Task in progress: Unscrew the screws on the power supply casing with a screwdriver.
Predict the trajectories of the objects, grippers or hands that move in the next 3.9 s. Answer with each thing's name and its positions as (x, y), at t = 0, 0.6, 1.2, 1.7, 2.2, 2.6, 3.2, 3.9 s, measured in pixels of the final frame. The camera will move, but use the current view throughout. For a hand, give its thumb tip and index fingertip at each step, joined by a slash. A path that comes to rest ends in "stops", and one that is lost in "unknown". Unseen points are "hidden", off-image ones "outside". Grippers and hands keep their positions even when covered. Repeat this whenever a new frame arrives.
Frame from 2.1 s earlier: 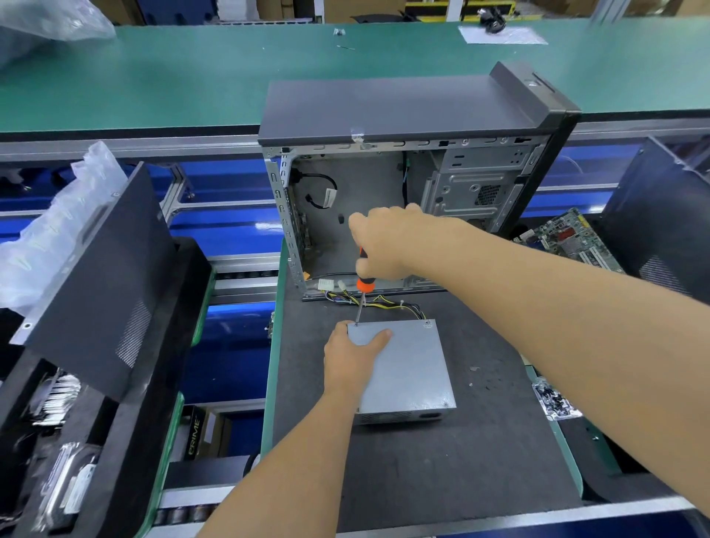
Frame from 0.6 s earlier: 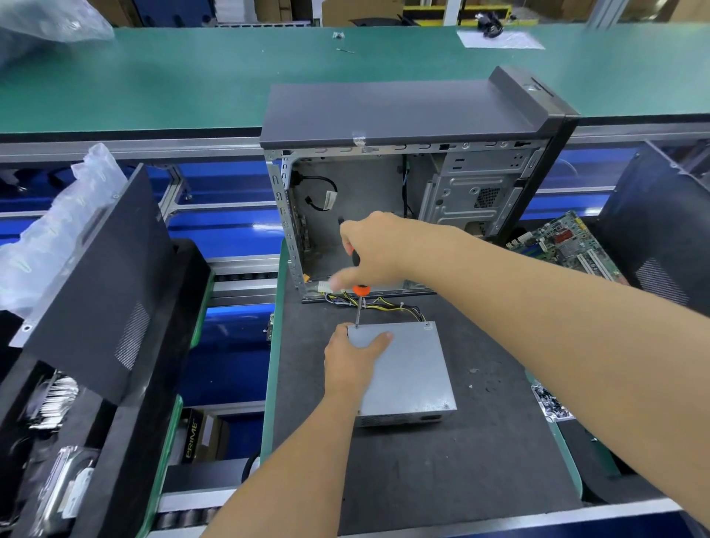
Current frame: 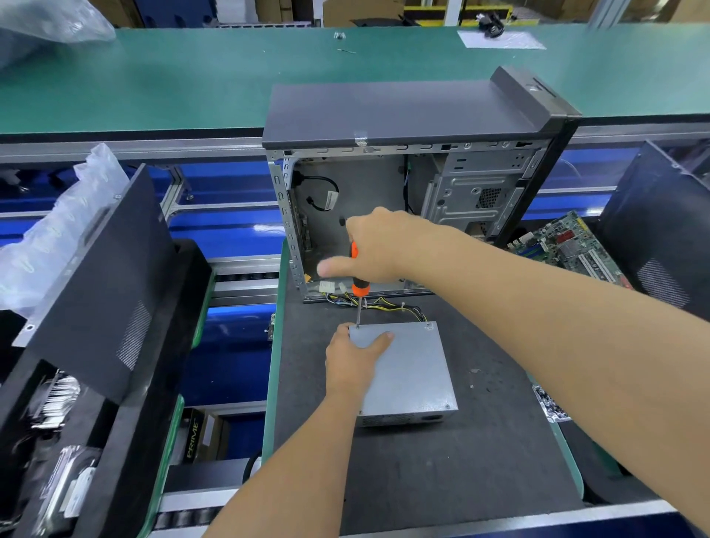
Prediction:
orange and black screwdriver: (359, 288) (366, 286) (373, 291) (370, 290) (371, 288) (375, 287) (388, 275) (436, 333)
left hand: (391, 330)/(363, 330) (390, 332)/(363, 330) (389, 330)/(363, 329) (391, 330)/(365, 330) (359, 330)/(356, 321) (359, 323)/(357, 326) (359, 316)/(357, 318) (319, 340)/(327, 332)
right hand: (321, 261)/(369, 254) (347, 256)/(365, 234) (363, 251)/(373, 247) (356, 257)/(369, 239) (359, 248)/(372, 243) (372, 259)/(373, 244) (384, 232)/(401, 223) (459, 285)/(470, 306)

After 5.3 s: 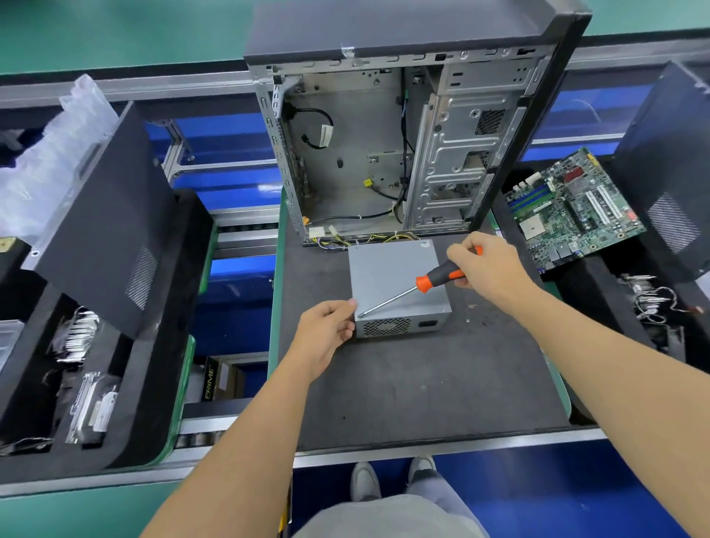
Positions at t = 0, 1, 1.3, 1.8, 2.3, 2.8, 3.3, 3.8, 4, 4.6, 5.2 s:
orange and black screwdriver: (424, 283) (378, 274) (359, 279) (359, 280) (362, 279) (363, 278) (370, 276) (366, 276) (361, 277) (367, 280) (370, 277)
right hand: (450, 249)/(454, 262) (361, 258)/(391, 227) (301, 239)/(365, 232) (327, 246)/(342, 229) (349, 256)/(350, 236) (354, 270)/(348, 244) (354, 253)/(354, 227) (349, 249)/(362, 230) (343, 270)/(350, 241) (334, 249)/(373, 229) (343, 255)/(365, 224)

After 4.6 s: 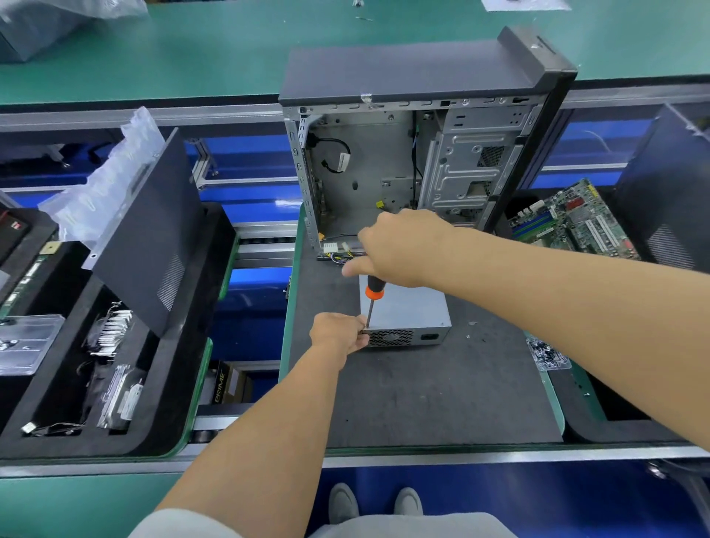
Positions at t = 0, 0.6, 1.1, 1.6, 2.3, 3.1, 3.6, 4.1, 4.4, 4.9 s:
right hand: (346, 263)/(381, 248) (354, 269)/(374, 242) (364, 269)/(357, 249) (341, 282)/(369, 251) (365, 269)/(373, 245) (344, 265)/(394, 243) (366, 269)/(369, 239) (359, 261)/(369, 240) (362, 263)/(367, 240) (365, 266)/(372, 242)

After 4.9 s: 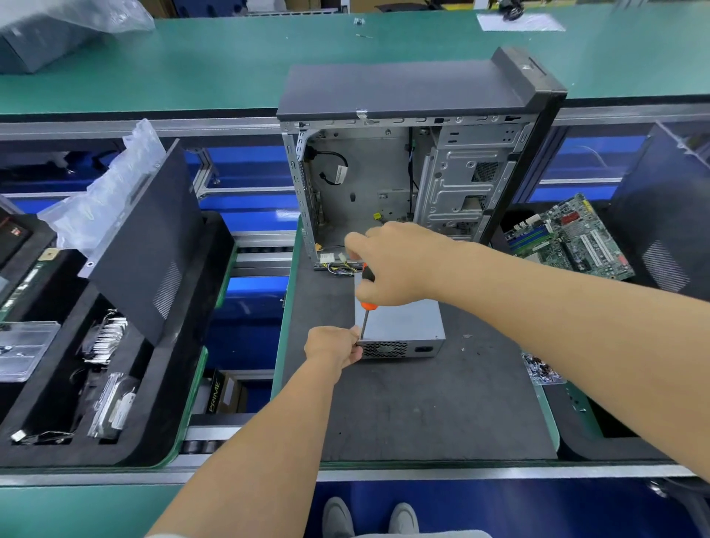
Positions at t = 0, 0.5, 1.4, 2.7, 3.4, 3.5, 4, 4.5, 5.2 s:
right hand: (358, 278)/(366, 254) (337, 269)/(373, 253) (347, 281)/(360, 253) (367, 283)/(381, 262) (354, 281)/(386, 261) (366, 291)/(370, 267) (361, 276)/(385, 259) (359, 279)/(389, 260) (364, 282)/(382, 256)

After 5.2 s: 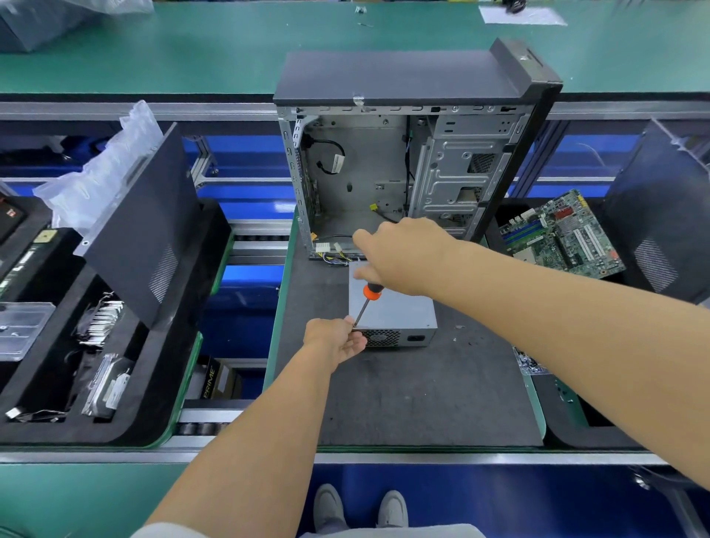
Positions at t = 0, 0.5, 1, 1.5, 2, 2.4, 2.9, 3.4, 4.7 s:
orange and black screwdriver: (372, 292) (364, 291) (372, 289) (382, 293) (396, 303) (460, 290) (487, 296) (481, 295) (457, 296)
left hand: (351, 323)/(351, 328) (351, 324)/(352, 328) (350, 325)/(349, 326) (351, 317)/(356, 330) (358, 344)/(360, 343) (389, 348)/(392, 354) (430, 328)/(438, 338) (431, 325)/(439, 336) (438, 323)/(446, 325)
right hand: (357, 266)/(375, 242) (354, 276)/(364, 251) (367, 255)/(384, 250) (380, 257)/(394, 258) (400, 267)/(412, 270) (471, 256)/(483, 264) (501, 266)/(513, 271) (487, 268)/(500, 269) (443, 277)/(464, 261)

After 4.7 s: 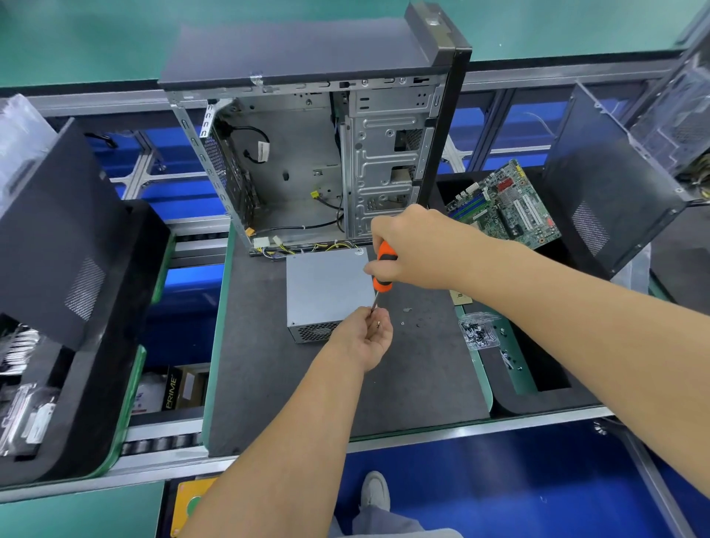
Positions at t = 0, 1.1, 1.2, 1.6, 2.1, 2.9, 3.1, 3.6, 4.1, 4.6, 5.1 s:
orange and black screwdriver: (382, 283) (380, 279) (379, 278) (377, 278) (374, 277) (384, 275) (371, 277) stops
left hand: (378, 310)/(387, 311) (376, 307)/(381, 310) (377, 307)/(381, 310) (377, 307)/(382, 308) (364, 306)/(376, 319) (362, 308)/(373, 324) stops
right hand: (365, 265)/(386, 246) (350, 234)/(401, 235) (360, 239)/(395, 234) (337, 245)/(398, 235) (325, 239)/(388, 230) (363, 262)/(370, 231) (361, 266)/(362, 242) (337, 268)/(361, 239) (349, 248)/(370, 229) (357, 257)/(358, 242) (351, 277)/(363, 239)

